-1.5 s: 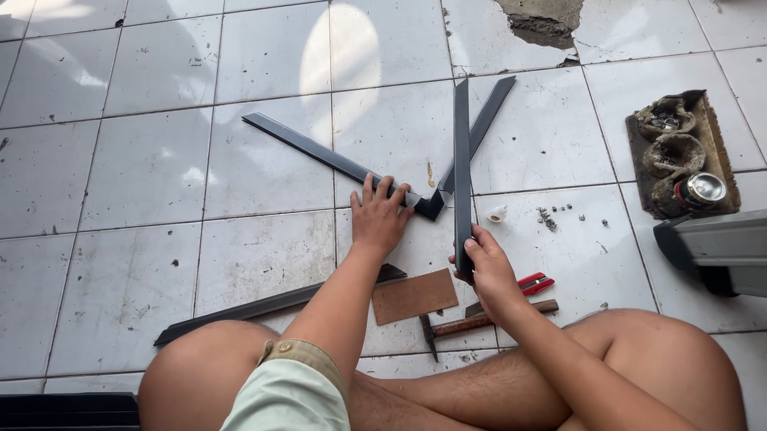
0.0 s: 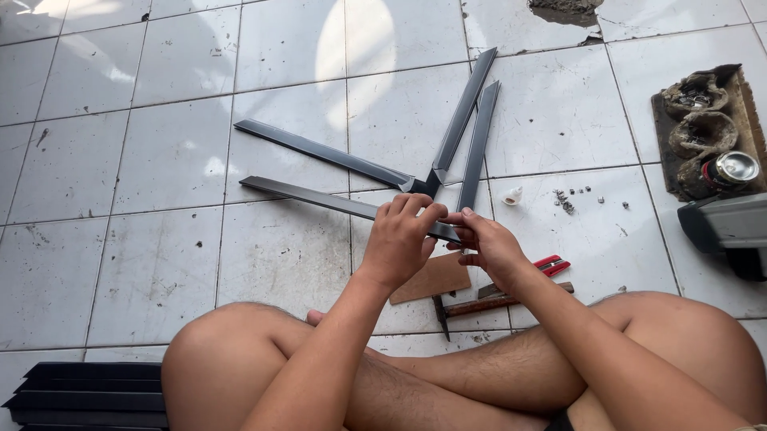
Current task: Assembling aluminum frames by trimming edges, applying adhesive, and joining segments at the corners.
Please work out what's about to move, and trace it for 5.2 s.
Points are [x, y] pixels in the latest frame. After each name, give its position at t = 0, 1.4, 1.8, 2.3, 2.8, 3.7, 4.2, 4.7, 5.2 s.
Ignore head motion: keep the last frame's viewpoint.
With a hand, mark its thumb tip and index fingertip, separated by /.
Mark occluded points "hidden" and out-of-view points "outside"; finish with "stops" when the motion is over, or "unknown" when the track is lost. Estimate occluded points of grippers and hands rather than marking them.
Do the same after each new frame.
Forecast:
dark mitered aluminum strip: [478, 150] [478, 150] [478, 150] [478, 150] [478, 150] [478, 150] [478, 150] [478, 150] [465, 159]
long dark mitered aluminum strip: [350, 207] [382, 192] [370, 193] [353, 205] [331, 207] [333, 203] [330, 203] [334, 203] [320, 200]
left hand: [427, 234]/[439, 213] [237, 165]/[237, 167] [354, 184]/[345, 182] [336, 194]/[297, 197] [435, 243]/[440, 226] [426, 225]/[420, 222] [432, 226]/[430, 225] [411, 213]/[403, 203] [405, 229]/[412, 210]
right hand: [468, 209]/[445, 214] [522, 193]/[490, 184] [484, 197]/[453, 195] [454, 216]/[444, 207] [460, 206]/[419, 228] [445, 225]/[431, 209] [448, 232]/[426, 208] [437, 234]/[433, 211] [449, 233]/[450, 245]

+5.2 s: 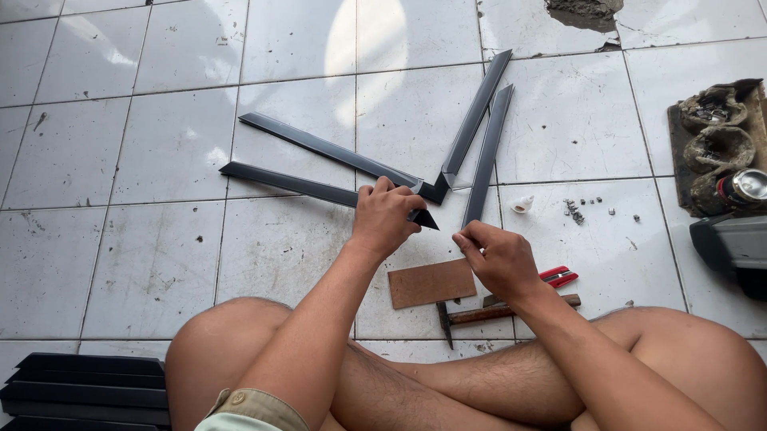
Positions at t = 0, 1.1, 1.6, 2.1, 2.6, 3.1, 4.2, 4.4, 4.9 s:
dark mitered aluminum strip: [487, 159] [476, 156] [470, 161] [472, 161] [473, 158] [474, 163] [484, 146] stops
left hand: [415, 227]/[422, 208] [446, 213]/[434, 201] [443, 230]/[440, 217] [437, 228]/[444, 214] [450, 242]/[447, 216] [451, 242]/[450, 220] [439, 234]/[442, 216] stops
right hand: [461, 234]/[461, 247] [455, 235]/[469, 245] [454, 241]/[464, 240] [456, 234]/[452, 228] [453, 227]/[454, 220] [468, 216]/[468, 221] [468, 222]/[474, 221] [470, 230]/[472, 235] [477, 229]/[474, 233]

